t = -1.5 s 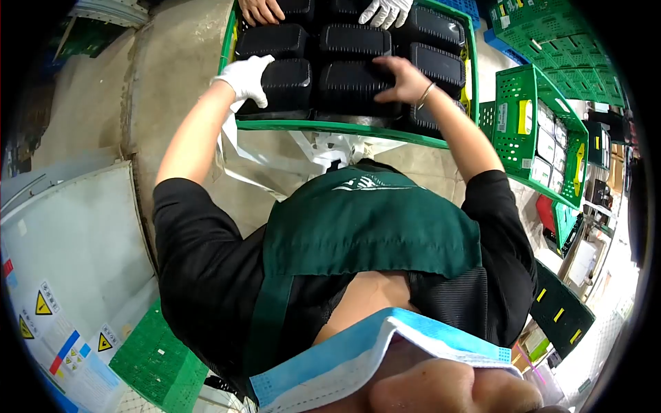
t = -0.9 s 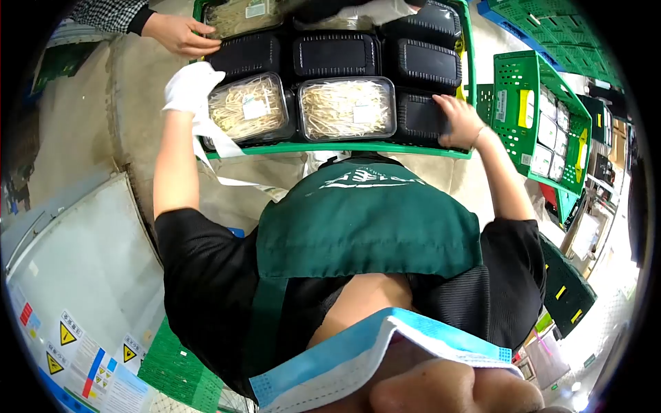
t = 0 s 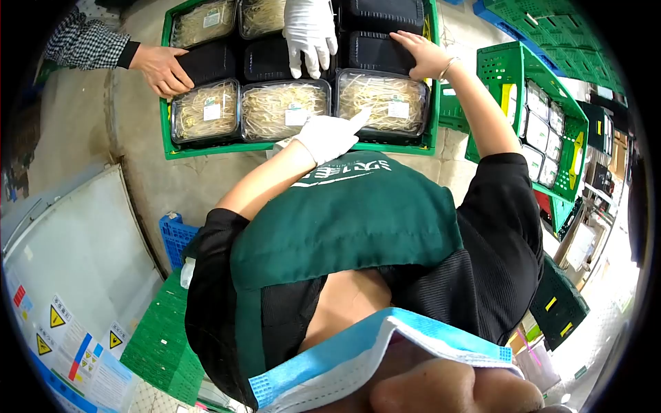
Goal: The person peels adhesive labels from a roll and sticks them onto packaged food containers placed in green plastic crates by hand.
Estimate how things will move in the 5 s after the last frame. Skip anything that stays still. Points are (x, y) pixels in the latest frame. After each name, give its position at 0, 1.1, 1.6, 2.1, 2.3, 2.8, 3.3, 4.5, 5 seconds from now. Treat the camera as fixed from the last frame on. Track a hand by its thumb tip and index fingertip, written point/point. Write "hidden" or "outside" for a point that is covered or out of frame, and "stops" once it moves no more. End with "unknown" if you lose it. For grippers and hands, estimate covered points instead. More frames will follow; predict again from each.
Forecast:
black tray of bean sprouts: (384, 12) (372, 1) outside (358, 12) (298, 134) hidden hidden hidden hidden
strip of adhesive labels: (289, 145) (264, 196) (258, 216) (248, 222) (237, 236) (216, 311) (219, 306) (214, 213) (192, 166)
green and white label: hidden hidden hidden hidden hidden (233, 260) (241, 250) (260, 110) (260, 110)
left hand: (355, 143)/(364, 114) (272, 156)/(273, 144) (260, 176)/(258, 162) (219, 180)/(220, 168) (196, 209)/(199, 192) (209, 307)/(208, 305) (217, 308)/(207, 295) (206, 202)/(207, 191) (189, 171)/(189, 163)
right hand: (413, 72)/(391, 33) (407, 22)/outside outside (360, 42)/(362, 25) (247, 248)/(236, 220) (214, 312)/(213, 305) (219, 305)/(218, 300) (239, 116)/(239, 96) (220, 62)/(229, 53)

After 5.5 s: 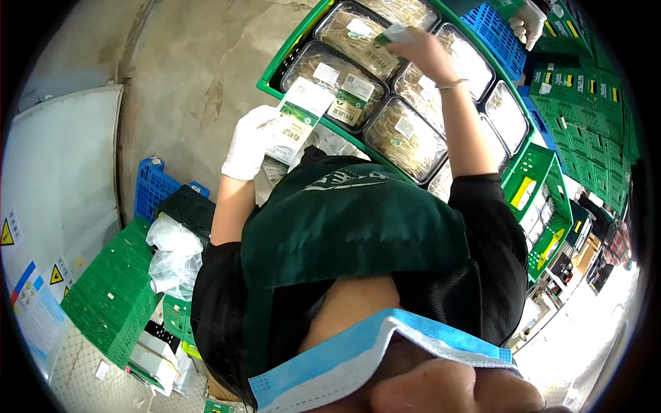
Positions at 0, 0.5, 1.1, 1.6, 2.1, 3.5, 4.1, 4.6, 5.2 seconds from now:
strip of adhesive labels: (297, 122) (329, 85) (200, 83) (233, 150) (349, 136) (369, 163) (394, 171) (422, 180) (437, 182)
green and white label: hidden hidden hidden hidden hidden (462, 148) (450, 160) stops
green and white label: hidden hidden hidden hidden hidden hidden hidden (467, 162) (501, 137)
left hand: (289, 123)/(288, 118) (316, 90)/(316, 81) (169, 96)/(175, 85) (194, 126)/(200, 116) (313, 156)/(314, 144) (360, 165)/(362, 154) (375, 171)/(374, 156) (423, 183)/(418, 169) (430, 172)/(437, 155)
right hand: (389, 46)/(397, 38) (335, 127)/(329, 106) (432, 11)/(440, 3) (399, 4)/outside (344, 157)/(343, 132) (464, 150)/(470, 140) (414, 188)/(423, 180) (480, 150)/(480, 143) (469, 180)/(470, 166)

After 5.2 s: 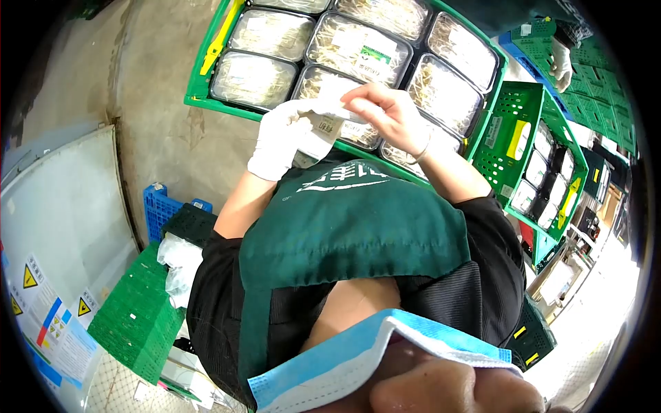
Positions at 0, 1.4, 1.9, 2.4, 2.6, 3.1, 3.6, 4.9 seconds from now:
strip of adhesive labels: (321, 129) (394, 164) (408, 191) (397, 177) (409, 187) (384, 163) (259, 166) (228, 116)
green and white label: hidden (469, 137) (458, 187) (458, 187) (458, 187) (458, 187) hidden hidden
green and white label: hidden hidden (414, 178) (440, 102) (445, 107) (445, 107) hidden hidden
left hand: (315, 122)/(321, 105) (379, 171)/(375, 161) (406, 184)/(409, 169) (396, 184)/(390, 168) (404, 186)/(403, 171) (381, 172)/(376, 163) (259, 168)/(259, 160) (217, 127)/(218, 114)
right hand: (350, 114)/(351, 101) (458, 130)/(459, 124) (432, 186)/(432, 174) (444, 101)/(454, 88) (438, 169)/(437, 150) (465, 58)/(472, 48) (267, 162)/(268, 152) (269, 55)/(278, 41)

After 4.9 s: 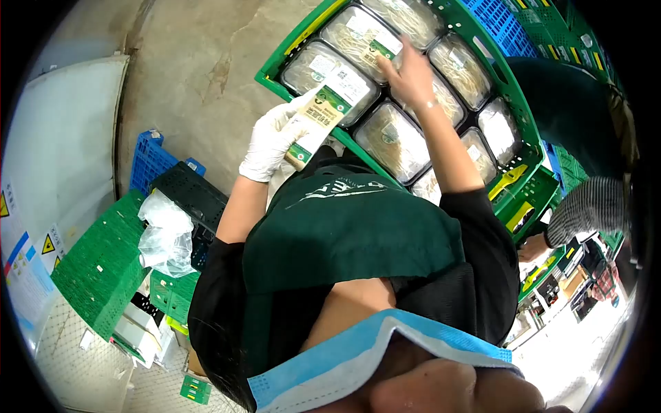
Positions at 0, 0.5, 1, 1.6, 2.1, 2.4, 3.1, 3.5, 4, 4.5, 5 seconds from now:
strip of adhesive labels: (320, 116) (361, 96) (385, 126) (403, 141) (386, 178) (374, 183) (349, 222) (333, 203) (381, 229) (409, 217) (436, 234)
green and white label: hidden hidden hidden hidden (445, 121) (436, 110) stops
green and white label: hidden hidden hidden hidden hidden hidden (346, 216) (417, 154) (399, 144) stops
green and white label: hidden hidden hidden hidden hidden hidden hidden hidden (380, 217) (441, 188) (449, 202)
left hand: (304, 122)/(307, 106) (350, 107)/(346, 102) (385, 120)/(389, 109) (389, 147)/(389, 135) (376, 179)/(374, 171) (363, 184)/(363, 174) (348, 209)/(354, 198) (323, 208)/(322, 200) (384, 224)/(391, 208) (404, 216)/(408, 204) (432, 224)/(435, 217)
right hand: (378, 65)/(389, 54) (419, 25)/(427, 18) (410, 126)/(411, 105) (467, 109)/(471, 92) (448, 121)/(455, 113) (433, 152)/(438, 129) (354, 230)/(360, 210) (419, 162)/(428, 154) (398, 230)/(401, 219) (454, 192)/(462, 186) (464, 226)/(466, 221)

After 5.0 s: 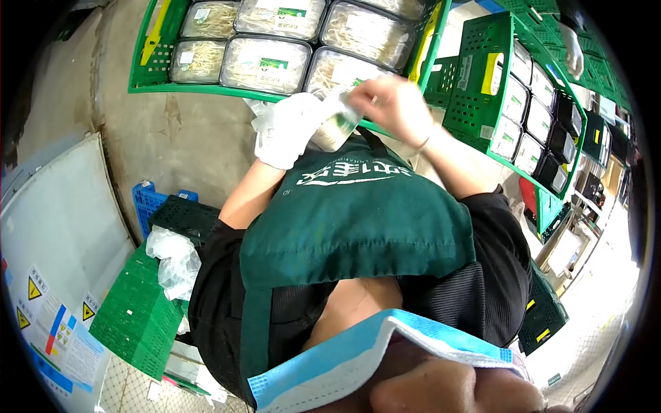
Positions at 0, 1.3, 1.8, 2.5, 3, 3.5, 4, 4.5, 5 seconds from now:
strip of adhesive labels: (333, 122) (254, 94) (167, 122) (140, 110) (135, 95) (162, 69) (168, 70) (227, 55) (224, 100)
green and white label: hidden hidden (171, 87) (202, 58) stops
left hand: (322, 114)/(324, 104) (244, 110)/(247, 97) (162, 131)/(162, 127) (140, 106)/(141, 98) (127, 108)/(128, 99) (150, 83)/(154, 79) (163, 81)/(168, 72) (210, 71)/(215, 70) (219, 92)/(221, 77)
right hand: (361, 90)/(363, 83) (367, 3)/outside (175, 70)/(182, 63) (140, 97)/(144, 90) (191, 23)/(204, 3) outside (179, 38)/(180, 27) outside (247, 78)/(241, 72)

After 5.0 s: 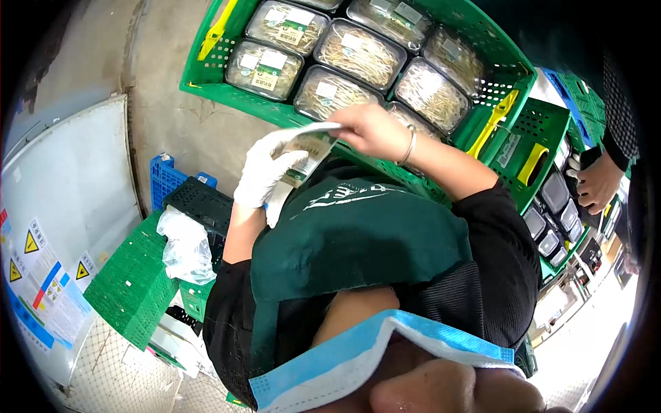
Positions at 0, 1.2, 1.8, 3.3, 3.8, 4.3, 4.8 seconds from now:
green plastic crate: (362, 72) (362, 72) (362, 72) (362, 72) (362, 72) (362, 72) (367, 55)
strip of adhesive labels: (307, 153) (270, 178) (289, 173) (346, 151) (322, 170) (307, 187) (238, 98)
green and white label: hidden hidden hidden (445, 101) (429, 113) (429, 113) hidden
green and white label: hidden hidden hidden hidden (339, 157) (420, 140) hidden
left hand: (303, 143)/(305, 124) (259, 183)/(262, 172) (283, 181)/(283, 163) (333, 163)/(332, 161) (308, 177)/(315, 159) (302, 189)/(307, 184) (218, 16)/(225, 16)
right hand: (335, 138)/(328, 128) (356, 97)/(363, 86) (389, 24)/(401, 10) (455, 98)/(456, 88) (351, 165)/(355, 141) (434, 134)/(441, 125) (473, 139)/(490, 140)

